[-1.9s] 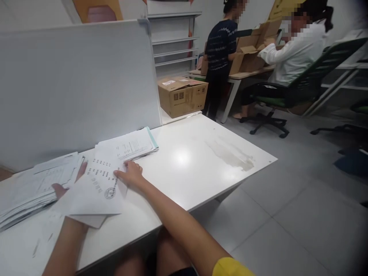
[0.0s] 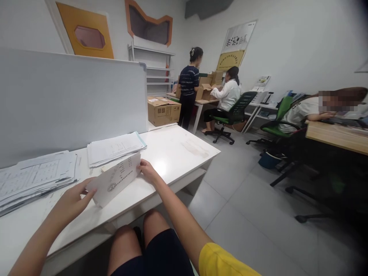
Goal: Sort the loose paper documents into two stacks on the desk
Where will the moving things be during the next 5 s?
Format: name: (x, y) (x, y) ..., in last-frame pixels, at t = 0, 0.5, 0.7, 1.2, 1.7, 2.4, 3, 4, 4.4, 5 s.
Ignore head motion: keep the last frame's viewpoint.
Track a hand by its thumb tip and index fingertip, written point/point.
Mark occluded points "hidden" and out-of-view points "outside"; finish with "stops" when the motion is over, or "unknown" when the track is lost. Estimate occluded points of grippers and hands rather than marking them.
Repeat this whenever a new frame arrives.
white papers with round emblem: (115, 179) (110, 180) (110, 178) (113, 177) (112, 178) (123, 180) (138, 187) (139, 186) (135, 184) (140, 181)
right hand: (137, 168)/(137, 165) (135, 171)/(133, 166) (136, 171)/(133, 166) (138, 171)/(133, 165) (137, 172)/(132, 166) (144, 175)/(141, 164) (155, 180)/(152, 170) (156, 176)/(151, 167) stops

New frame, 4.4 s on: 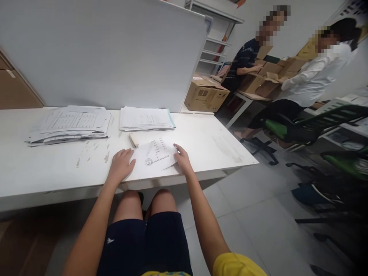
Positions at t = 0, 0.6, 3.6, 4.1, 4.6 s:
white papers with round emblem: (154, 156) (158, 155) (146, 116) stops
papers with printed tables: (72, 120) (72, 120) hidden (96, 111) (97, 118)
left hand: (134, 160)/(135, 152) (140, 155)/(141, 142) unknown
right hand: (175, 156)/(172, 145) (177, 158)/(174, 147) (171, 130)/(168, 130) (168, 132)/(165, 132) (170, 133)/(167, 134)

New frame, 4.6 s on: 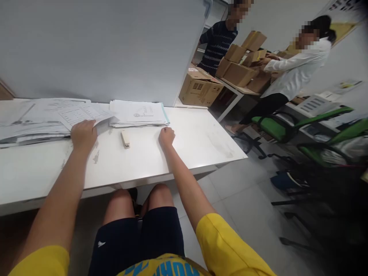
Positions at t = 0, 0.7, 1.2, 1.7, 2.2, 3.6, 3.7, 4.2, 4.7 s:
papers with printed tables: (83, 116) (170, 160) (172, 167) (176, 171) (170, 156) (168, 164) (168, 164) (159, 176) (152, 159)
left hand: (96, 125)/(94, 120) (152, 179)/(167, 171) (156, 188)/(169, 172) (160, 195)/(172, 183) (152, 154)/(146, 140) (141, 150)/(143, 151) (142, 150)/(143, 152) (127, 153)/(121, 145) (134, 152)/(137, 145)
right hand: (166, 130)/(163, 131) (177, 171)/(176, 166) (171, 189)/(171, 176) (180, 179)/(179, 171) (187, 157)/(187, 150) (186, 169)/(186, 167) (186, 169)/(186, 165) (179, 170)/(178, 165) (168, 155)/(167, 146)

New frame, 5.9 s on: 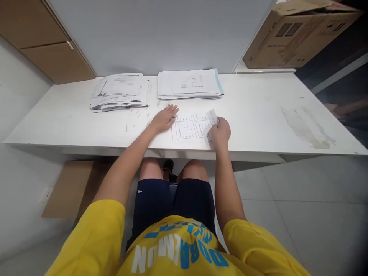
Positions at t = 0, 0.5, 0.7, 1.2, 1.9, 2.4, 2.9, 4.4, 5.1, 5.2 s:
papers with printed tables: (194, 127) (203, 119) (208, 83) (182, 81) (185, 76) stops
papers with paragraphs of text: (122, 86) (122, 86) (122, 86) (122, 86) (122, 86) (125, 88) (129, 91) (181, 147) (172, 139) (166, 140)
small cream stapler: (173, 116) (170, 108) (171, 109) (168, 111) (168, 107) stops
left hand: (175, 118)/(179, 108) (168, 116)/(172, 100) (168, 118)/(172, 102) (167, 118)/(170, 105) (145, 99)/(148, 92) (131, 98)/(133, 96) (136, 108)/(136, 97) (187, 166)/(188, 165) (170, 159)/(185, 148) (170, 159)/(186, 148)
right hand: (216, 126)/(216, 116) (224, 124)/(227, 111) (232, 98)/(238, 81) (204, 85)/(207, 77) (205, 110)/(199, 105) (205, 109)/(201, 106) (205, 109)/(202, 107) (194, 160)/(189, 151) (196, 148)/(185, 146) unknown

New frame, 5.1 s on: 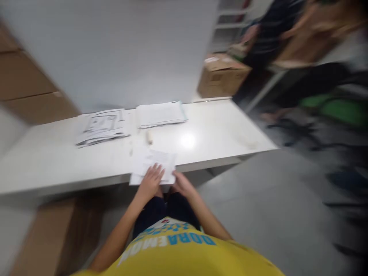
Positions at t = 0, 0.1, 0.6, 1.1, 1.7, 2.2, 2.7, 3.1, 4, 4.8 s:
papers with paragraphs of text: (154, 167) (150, 169) (156, 160) (162, 162) (161, 157) (164, 157) (167, 156) (167, 155) (173, 121) (156, 116)
left hand: (157, 182)/(167, 171) (157, 182)/(167, 170) (137, 158)/(130, 151) (144, 158)/(143, 158) (148, 165)/(146, 162) (141, 143)/(143, 141) (150, 142)/(152, 139) (153, 145)/(155, 138) (149, 149)/(153, 139) (147, 148)/(145, 135)

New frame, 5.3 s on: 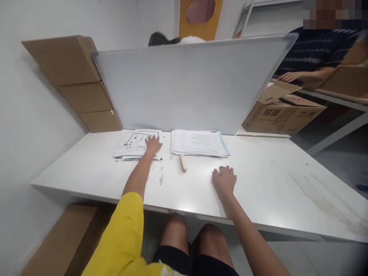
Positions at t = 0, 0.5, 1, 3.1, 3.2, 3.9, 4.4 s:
certificate papers with dark border: (140, 140) (142, 134) (189, 170) (216, 220) (214, 208) (215, 203) (211, 202)
left hand: (163, 145)/(160, 138) (160, 135)/(162, 132) (180, 178)/(192, 171) (191, 187)/(191, 183) (189, 187)/(189, 181) (190, 193)/(187, 187) (186, 191)/(183, 184)
right hand: (217, 170)/(220, 168) (216, 165)/(214, 162) (205, 184)/(198, 179) (227, 224)/(218, 217) (228, 219)/(219, 211) (228, 207)/(225, 207) (223, 204)/(223, 204)

